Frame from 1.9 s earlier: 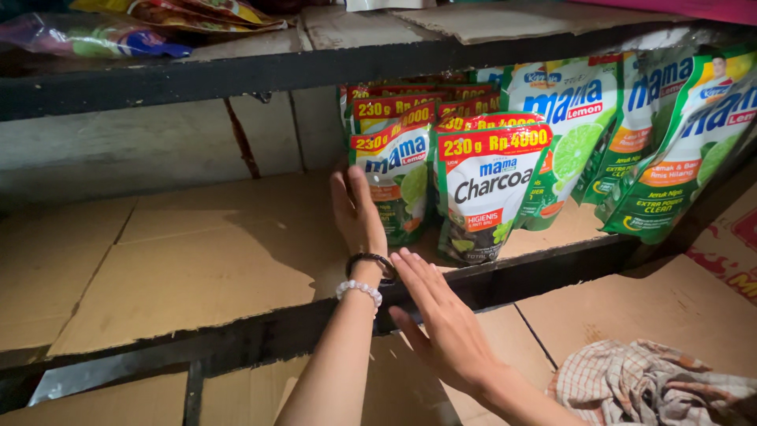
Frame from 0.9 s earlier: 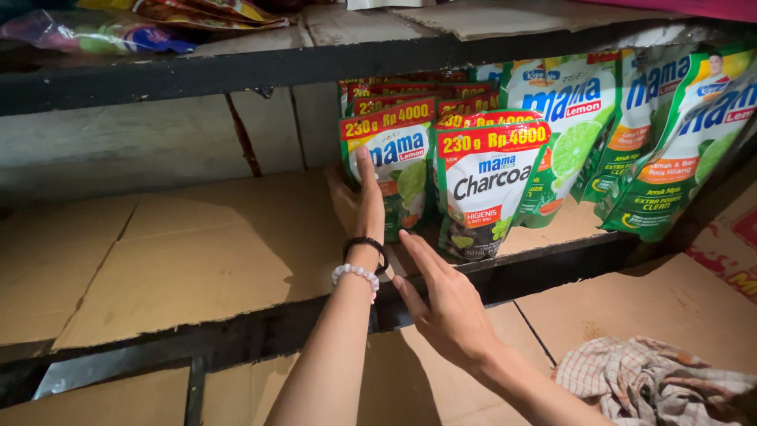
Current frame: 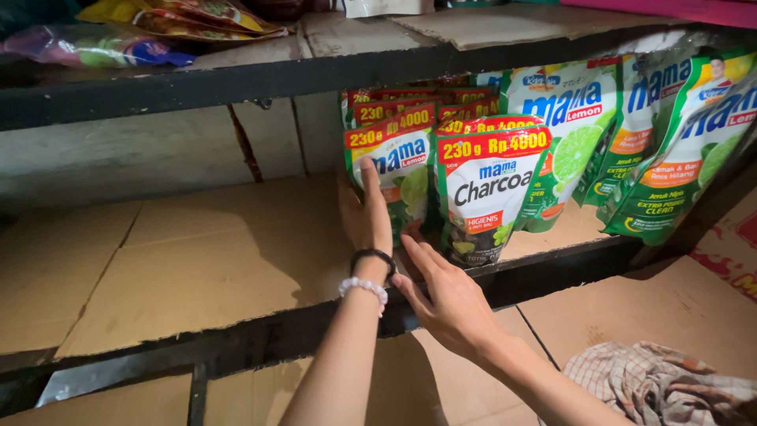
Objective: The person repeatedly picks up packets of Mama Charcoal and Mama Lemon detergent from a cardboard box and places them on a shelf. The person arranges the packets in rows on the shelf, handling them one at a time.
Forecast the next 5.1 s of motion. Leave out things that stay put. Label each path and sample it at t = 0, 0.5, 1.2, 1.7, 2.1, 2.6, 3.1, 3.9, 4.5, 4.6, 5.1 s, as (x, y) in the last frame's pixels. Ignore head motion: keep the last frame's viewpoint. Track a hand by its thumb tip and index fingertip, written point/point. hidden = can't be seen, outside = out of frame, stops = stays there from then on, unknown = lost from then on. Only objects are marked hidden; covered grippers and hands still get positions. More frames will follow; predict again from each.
left hand: (365, 162)/(356, 165) (457, 214)/(394, 171) (476, 233)/(421, 178) (481, 237)/(423, 182) (493, 240)/(436, 187) (591, 253)/(555, 194) (589, 238)/(552, 194) (580, 258)/(543, 210) (576, 286)/(547, 229) (574, 286)/(545, 231) (570, 287)/(542, 234)
right hand: (397, 279)/(408, 237) (468, 257)/(529, 206) (469, 258)/(517, 201) (475, 247)/(513, 194) (511, 252)/(546, 206) (529, 235)/(553, 194) (538, 223)/(569, 176) (518, 244)/(554, 200) (513, 259)/(549, 221) (512, 261)/(537, 224) (516, 261)/(541, 221)

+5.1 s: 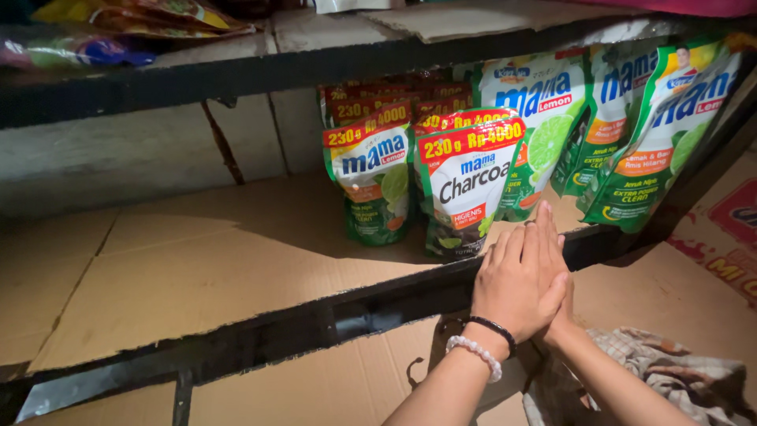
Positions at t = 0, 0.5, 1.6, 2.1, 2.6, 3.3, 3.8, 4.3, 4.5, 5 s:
left hand: (564, 280)/(534, 225) (553, 303)/(535, 238) (490, 315)/(450, 265) (430, 286)/(409, 252) (381, 299)/(359, 262) (366, 312)/(342, 267) (362, 314)/(343, 270) (364, 328)/(345, 276) (360, 333)/(346, 281) (356, 343)/(343, 286)
right hand: (508, 253)/(533, 210) (507, 268)/(535, 219) (466, 315)/(492, 252) (458, 319)/(445, 252) (401, 347)/(372, 280) (374, 363)/(359, 286) (368, 374)/(355, 284) (369, 385)/(354, 291) (364, 393)/(352, 297) (355, 416)/(351, 305)

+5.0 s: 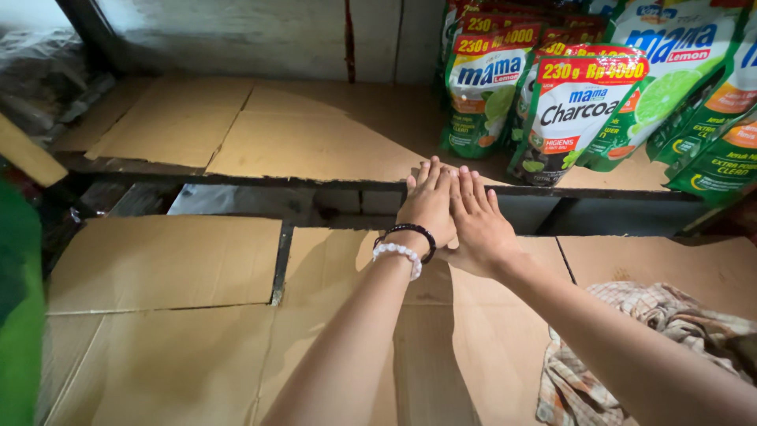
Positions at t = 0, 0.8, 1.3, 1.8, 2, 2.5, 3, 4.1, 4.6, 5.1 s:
left hand: (447, 209)/(447, 167) (441, 238)/(428, 180) (372, 333)/(361, 299) outside/(257, 418) outside outside outside outside outside outside
right hand: (437, 253)/(456, 175) (437, 262)/(437, 182) (376, 359)/(355, 296) outside/(250, 400) outside outside outside outside outside outside

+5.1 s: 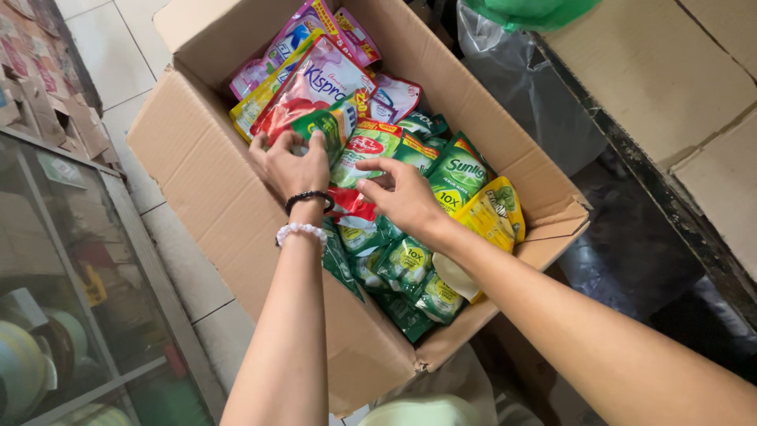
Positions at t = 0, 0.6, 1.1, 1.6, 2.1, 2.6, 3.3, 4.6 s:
small green Mama Lemon pouch: (329, 127) (346, 156) (429, 203) (571, 225) outside outside outside outside
left hand: (314, 132)/(302, 145) (308, 162)/(305, 190) (379, 224)/(372, 216) (519, 195)/(541, 202) (733, 248)/(731, 234) outside outside outside
right hand: (359, 185)/(355, 168) (407, 148)/(359, 166) (451, 186)/(413, 188) (597, 215)/(556, 199) outside/(723, 259) outside outside outside

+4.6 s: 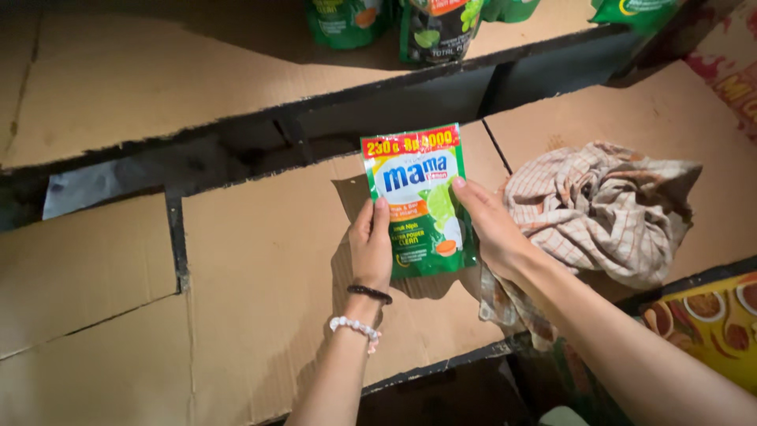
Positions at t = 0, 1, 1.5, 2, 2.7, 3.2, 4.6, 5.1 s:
small green Mama Lemon pouch: (420, 202) (416, 198) (416, 203) (418, 208) (388, 96) (353, 34) outside outside
left hand: (380, 199)/(398, 199) (379, 192)/(394, 194) (379, 195)/(393, 195) (381, 197)/(393, 195) (338, 89)/(354, 105) (296, 28)/(321, 44) outside outside
right hand: (455, 182)/(431, 185) (449, 173)/(426, 180) (448, 177)/(424, 184) (453, 186)/(432, 191) (434, 64)/(412, 66) outside/(389, 6) (377, 23)/outside (378, 46)/(375, 2)

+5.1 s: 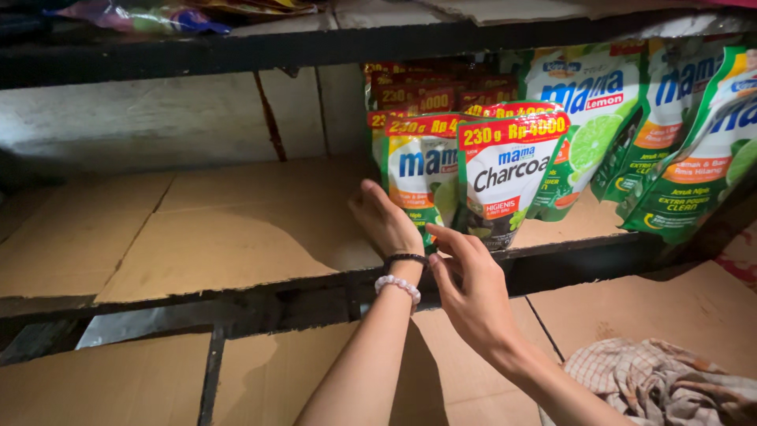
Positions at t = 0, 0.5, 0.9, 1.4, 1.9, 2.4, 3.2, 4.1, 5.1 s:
small green Mama Lemon pouch: (425, 180) (426, 181) (422, 183) (429, 183) (434, 180) (441, 181) (431, 183) (432, 185) (421, 186)
left hand: (368, 184)/(374, 187) (371, 181)/(376, 179) (376, 188)/(377, 181) (379, 189)/(370, 182) (386, 187)/(382, 180) (389, 183)/(388, 179) (367, 173)/(385, 171) (366, 182)/(375, 174) (400, 238)/(386, 218)
right hand: (432, 259)/(431, 225) (434, 272)/(428, 229) (435, 275)/(429, 231) (432, 275)/(429, 237) (435, 285)/(437, 239) (437, 285)/(435, 245) (465, 231)/(548, 181) (462, 242)/(525, 192) (417, 291)/(463, 230)

